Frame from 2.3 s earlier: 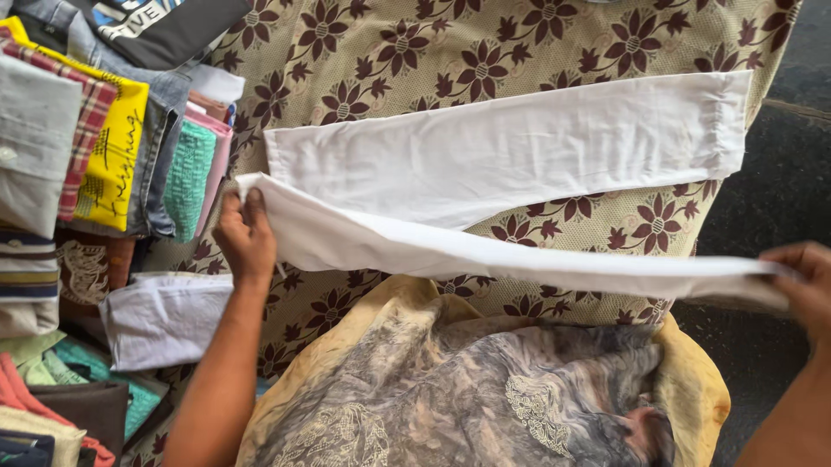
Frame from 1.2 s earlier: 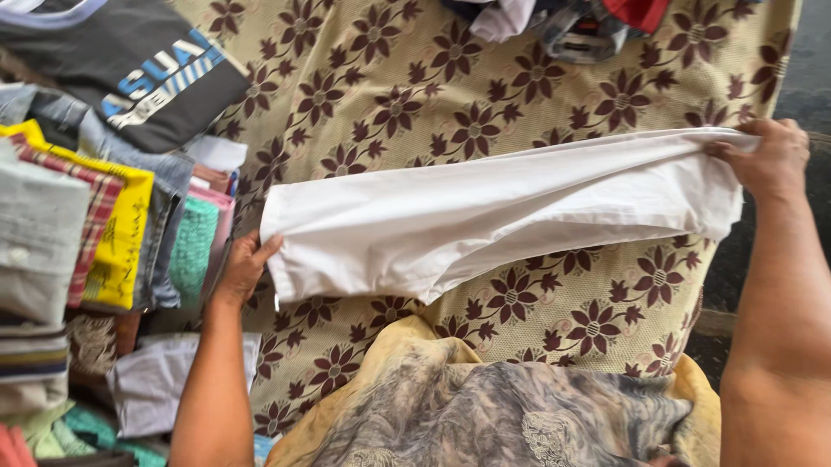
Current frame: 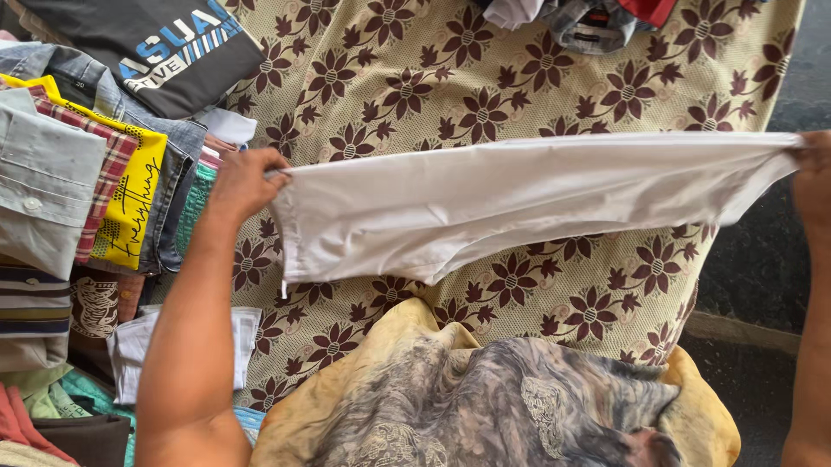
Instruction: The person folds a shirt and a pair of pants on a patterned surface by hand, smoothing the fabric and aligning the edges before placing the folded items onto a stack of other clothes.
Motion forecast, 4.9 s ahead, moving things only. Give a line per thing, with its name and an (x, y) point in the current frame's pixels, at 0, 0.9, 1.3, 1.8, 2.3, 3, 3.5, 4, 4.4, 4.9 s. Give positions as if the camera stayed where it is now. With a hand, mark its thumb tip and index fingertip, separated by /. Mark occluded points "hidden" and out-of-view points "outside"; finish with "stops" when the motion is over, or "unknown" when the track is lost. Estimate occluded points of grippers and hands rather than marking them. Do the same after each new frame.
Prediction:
white pants: (519, 197) (559, 134) (539, 139) (518, 212) (515, 235) (522, 233) (515, 236) (516, 237) (508, 234) (511, 230)
left hand: (288, 176)/(288, 166) (250, 89)/(261, 80) (240, 188)/(259, 175) (288, 249)/(308, 248) (306, 203)/(284, 182) (313, 172)/(304, 181) (343, 201)/(310, 185) (388, 254)/(356, 211) (383, 252)/(353, 209) (382, 203)/(354, 158)
right hand: (776, 164)/(782, 153) outside (830, 226)/outside (771, 284)/(807, 272) (761, 246)/(739, 255) (760, 227)/(758, 233) (698, 221)/(740, 216) (465, 259)/(475, 212) (657, 244)/(701, 215) (646, 245)/(710, 212)

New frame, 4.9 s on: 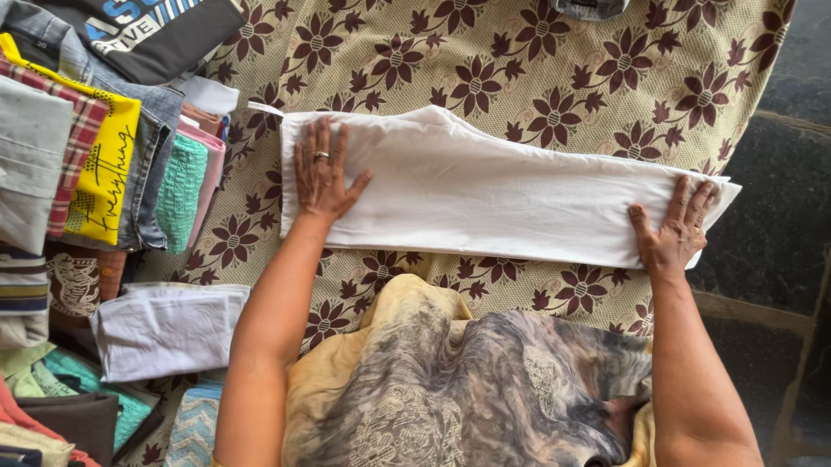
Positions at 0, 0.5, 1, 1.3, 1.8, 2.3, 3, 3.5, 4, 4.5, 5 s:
white pants: (500, 197) (499, 201) (499, 201) (499, 201) (477, 196) (420, 183) (403, 183) (440, 195) (483, 213) (487, 213) (480, 212)
left hand: (371, 171)/(341, 123) (392, 200)/(367, 149) (389, 262)/(366, 216) (392, 258)/(371, 217) (384, 217)/(411, 206) (386, 196)/(388, 186) (311, 190)/(304, 175) (354, 206)/(350, 202) (402, 215)/(380, 201) (394, 211)/(385, 190) (437, 249)/(432, 200)
right hand: (629, 210)/(689, 177) (666, 209)/(702, 185) (708, 244)/(681, 258) (713, 247)/(696, 253) (590, 231)/(620, 207) (462, 289)/(462, 266) (494, 219)/(512, 211) (545, 233)/(549, 228) (596, 205)/(603, 196) (600, 177)/(615, 160) (481, 189)/(501, 143)

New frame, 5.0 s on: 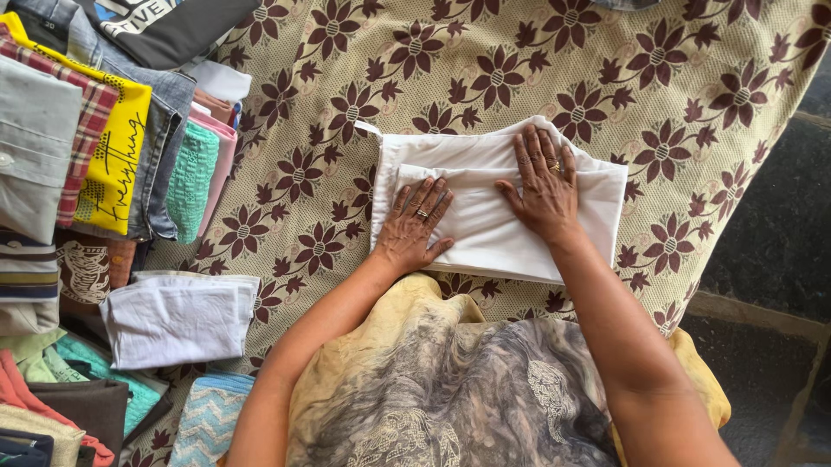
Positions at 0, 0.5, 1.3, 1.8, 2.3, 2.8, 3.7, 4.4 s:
white pants: (497, 205) (495, 201) (495, 202) (493, 203) (437, 196) (433, 190) (437, 186) (577, 166)
right hand: (499, 182)/(522, 134) (505, 233)/(535, 179) (590, 259)/(633, 235) (553, 259)/(557, 248) (400, 299)/(398, 264) (457, 253)/(463, 225) (475, 196)/(507, 158) (576, 222)/(578, 184)

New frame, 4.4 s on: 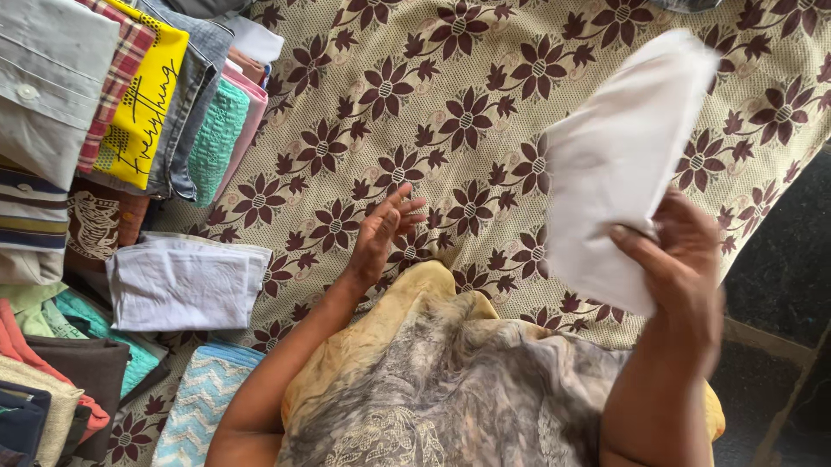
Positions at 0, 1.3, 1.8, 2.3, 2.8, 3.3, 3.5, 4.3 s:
white pants: (621, 175) (512, 200) (468, 233) (223, 260) (229, 285) (199, 301) stops
left hand: (394, 213)/(407, 186) (483, 223)/(478, 217) (444, 239)/(436, 209) (196, 284)/(200, 253) (197, 284)/(166, 298) (184, 324)/(121, 350) (285, 274)/(233, 266) (385, 273)/(365, 221)
right hand: (616, 232)/(623, 193) (541, 230)/(573, 187) (601, 266)/(630, 238) (602, 272)/(634, 236) (610, 267)/(636, 232) (611, 264)/(639, 233) (612, 264)/(641, 234) (593, 2)/outside

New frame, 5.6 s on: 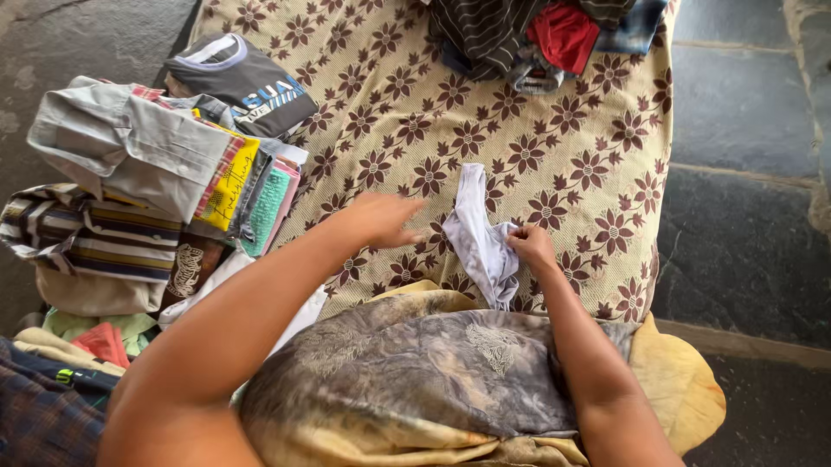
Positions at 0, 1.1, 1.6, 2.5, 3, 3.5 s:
white tank top: (480, 240) (495, 189) (559, 217) (604, 85) (505, 201) (494, 211)
left hand: (417, 242)/(418, 203) (463, 138)/(468, 138) (445, 176)/(454, 176) (371, 30)/(378, 30) (426, 258)/(431, 259) (408, 283)/(407, 282)
right hand: (507, 239)/(511, 234) (582, 241)/(591, 235) (694, 231)/(707, 240) (793, 134)/(815, 145) (578, 280)/(578, 264) (566, 293)/(574, 275)

